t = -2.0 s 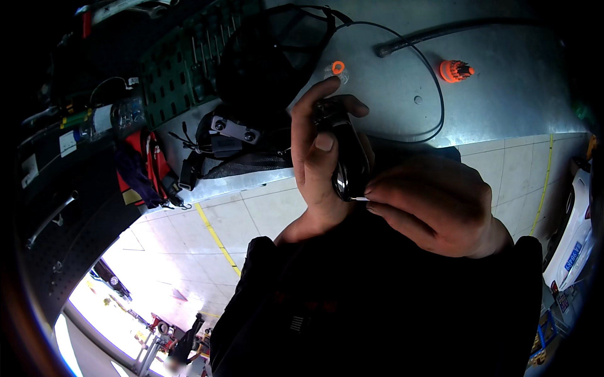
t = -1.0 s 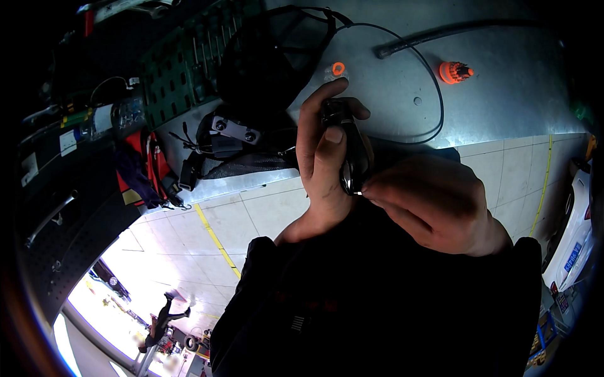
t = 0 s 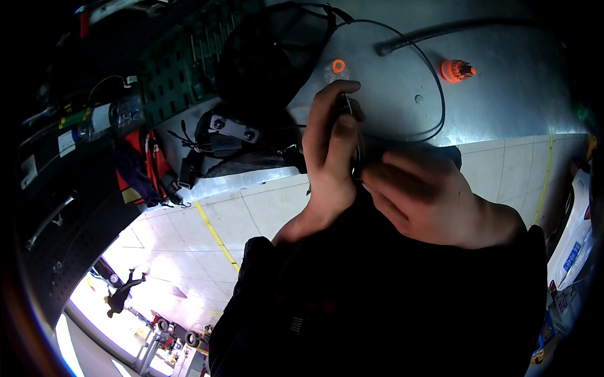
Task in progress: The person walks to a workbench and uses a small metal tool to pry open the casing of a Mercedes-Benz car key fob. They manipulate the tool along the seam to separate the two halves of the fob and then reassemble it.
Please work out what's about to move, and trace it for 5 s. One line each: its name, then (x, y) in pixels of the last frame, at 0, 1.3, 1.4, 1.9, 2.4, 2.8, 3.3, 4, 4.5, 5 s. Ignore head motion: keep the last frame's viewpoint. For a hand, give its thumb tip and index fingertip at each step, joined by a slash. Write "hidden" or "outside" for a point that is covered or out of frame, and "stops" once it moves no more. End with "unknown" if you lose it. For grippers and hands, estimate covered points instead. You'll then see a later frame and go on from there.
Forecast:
black and chrome Mercedes key fob: (359, 141) (341, 146) (341, 145) (344, 145) (340, 144) (328, 143) (355, 158) (375, 163) (372, 174) (374, 174)
small metal screwdriver bit: hidden hidden hidden hidden hidden (347, 178) (396, 148) (409, 147) stops
left hand: (349, 119)/(355, 89) (313, 120)/(346, 85) (313, 119)/(346, 86) (318, 118)/(350, 85) (315, 121)/(339, 82) (302, 125)/(317, 82) (326, 145)/(354, 91) (376, 186)/(376, 103) (341, 164)/(373, 99) (340, 161)/(378, 102)
right hand: (381, 192)/(377, 181) (386, 196)/(385, 189) (387, 194)/(385, 186) (389, 189)/(389, 186) (383, 194)/(384, 192) (365, 185)/(356, 172) (419, 156)/(413, 143) (425, 154)/(427, 134) (420, 152)/(424, 135) (422, 149)/(427, 134)

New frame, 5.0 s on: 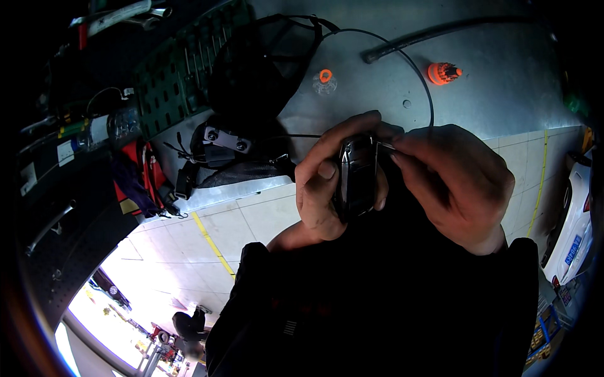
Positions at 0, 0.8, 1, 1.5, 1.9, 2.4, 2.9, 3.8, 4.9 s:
black and chrome Mercedes key fob: (357, 176) (357, 163) (367, 139) (275, 123) (237, 145) (267, 167) (291, 138) (273, 133) (317, 112)
small metal screwdriver bit: (386, 145) (376, 132) hidden hidden hidden (249, 136) (325, 95) (344, 87) hidden
left hand: (322, 165)/(361, 108) (336, 167)/(368, 114) (369, 158)/(374, 100) (277, 136)/(270, 85) (236, 153)/(231, 102) (225, 165)/(274, 105) (320, 145)/(273, 86) (237, 134)/(291, 69) (316, 133)/(321, 82)
right hand: (402, 150)/(405, 134) (398, 146)/(392, 125) (415, 126)/(399, 108) (305, 87)/(288, 79) (250, 116)/(233, 101) (273, 136)/(255, 115) (338, 93)/(333, 75) (358, 91)/(358, 71) unknown

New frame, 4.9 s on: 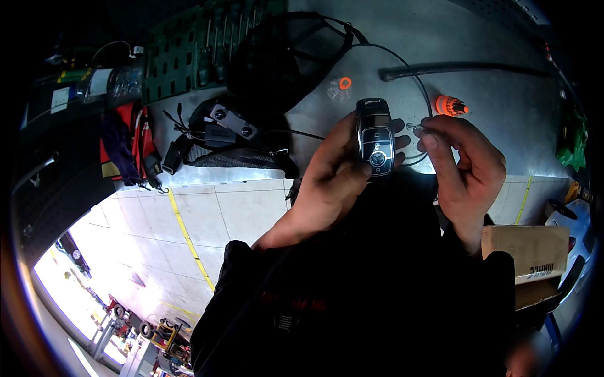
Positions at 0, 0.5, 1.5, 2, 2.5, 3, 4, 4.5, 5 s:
black and chrome Mercedes key fob: (375, 138) (373, 140) (403, 194) (414, 190) (415, 153) (394, 135) (386, 165) (381, 169) (395, 161)
small metal screwdriver bit: hidden (418, 131) (482, 167) (484, 173) hidden hidden (445, 171) (439, 174) (455, 168)
left hand: (375, 154)/(380, 113) (377, 150)/(382, 118) (398, 218)/(405, 173) (408, 208)/(418, 170) (413, 183)/(416, 129) (404, 155)/(391, 101) (360, 128)/(405, 137) (362, 132)/(392, 128) (372, 134)/(402, 158)

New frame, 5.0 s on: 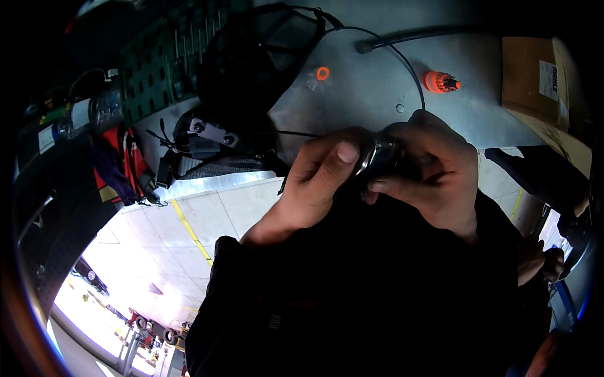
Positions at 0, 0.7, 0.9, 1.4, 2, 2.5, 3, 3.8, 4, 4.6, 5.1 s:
black and chrome Mercedes key fob: (376, 162) (362, 188) (365, 189) (367, 179) (357, 163) (366, 174) (373, 167) (381, 172) (380, 171) (388, 179) (366, 163)
small metal screwdriver bit: (443, 167) (468, 158) (411, 168) (450, 167) (401, 155) (397, 161) (399, 137) hidden hidden hidden hidden
left hand: (344, 141)/(385, 156) (305, 189)/(397, 155) (308, 207)/(388, 144) (397, 205)/(380, 126) (369, 182)/(379, 123) (388, 202)/(374, 128) (386, 189)/(382, 123) (399, 205)/(386, 140) (397, 207)/(389, 144) (395, 208)/(400, 141) (339, 146)/(385, 129)
right hand: (372, 192)/(378, 137) (460, 159)/(466, 113) (412, 180)/(419, 160) (448, 179)/(471, 164) (417, 166)/(430, 149) (410, 165)/(421, 156) (405, 140)/(404, 130) (401, 150)/(405, 138) (411, 149)/(415, 140) (417, 161)/(412, 161) (408, 160)/(413, 137)

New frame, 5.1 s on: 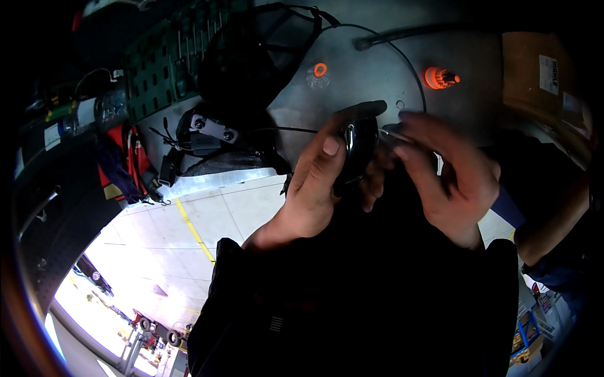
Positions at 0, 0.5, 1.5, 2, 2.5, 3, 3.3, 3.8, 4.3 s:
black and chrome Mercedes key fob: (357, 151) (365, 143) (370, 141) (305, 109) (347, 117) (347, 132) (283, 167) (275, 253) (233, 203)
small metal screwdriver bit: hidden (375, 143) (373, 141) (390, 97) hidden hidden hidden hidden hidden
left hand: (325, 130)/(378, 118) (358, 152)/(369, 106) (370, 145)/(374, 101) (258, 98)/(311, 68) (314, 101)/(340, 95) (315, 166)/(324, 90) (248, 196)/(247, 100) (274, 282)/(255, 188) (248, 204)/(242, 186)
right hand: (400, 145)/(403, 121) (390, 150)/(396, 138) (382, 150)/(377, 144) (394, 107)/(392, 97) (369, 133)/(376, 110) (375, 164)/(362, 173) (375, 154)/(363, 158) (351, 185)/(339, 183) (344, 153)/(333, 154)

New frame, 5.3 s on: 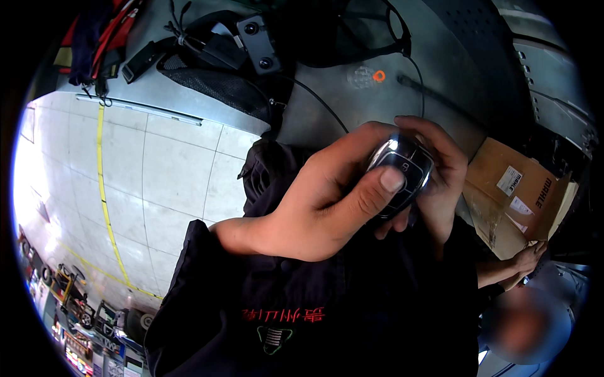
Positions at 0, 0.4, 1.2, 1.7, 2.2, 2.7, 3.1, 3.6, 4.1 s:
black and chrome Mercedes key fob: (398, 172) (397, 171) (396, 165) (404, 153) (396, 151) (387, 151) (392, 150) stops
small metal screwdriver bit: hidden (451, 146) (444, 143) (439, 140) (432, 141) (424, 139) (425, 138) hidden hidden
left hand: (401, 175)/(418, 153) (393, 200)/(412, 127) (380, 190)/(409, 128) (406, 176)/(413, 119) (409, 174)/(409, 118) (389, 172)/(402, 124) (399, 175)/(405, 122) (380, 159)/(407, 117) (389, 162)/(406, 114)
right hand: (411, 138)/(398, 120) (444, 168)/(441, 115) (417, 155)/(428, 126) (425, 164)/(423, 111) (413, 165)/(412, 109) (398, 170)/(405, 103) (394, 170)/(400, 97) (415, 161)/(402, 93) (399, 163)/(396, 88)

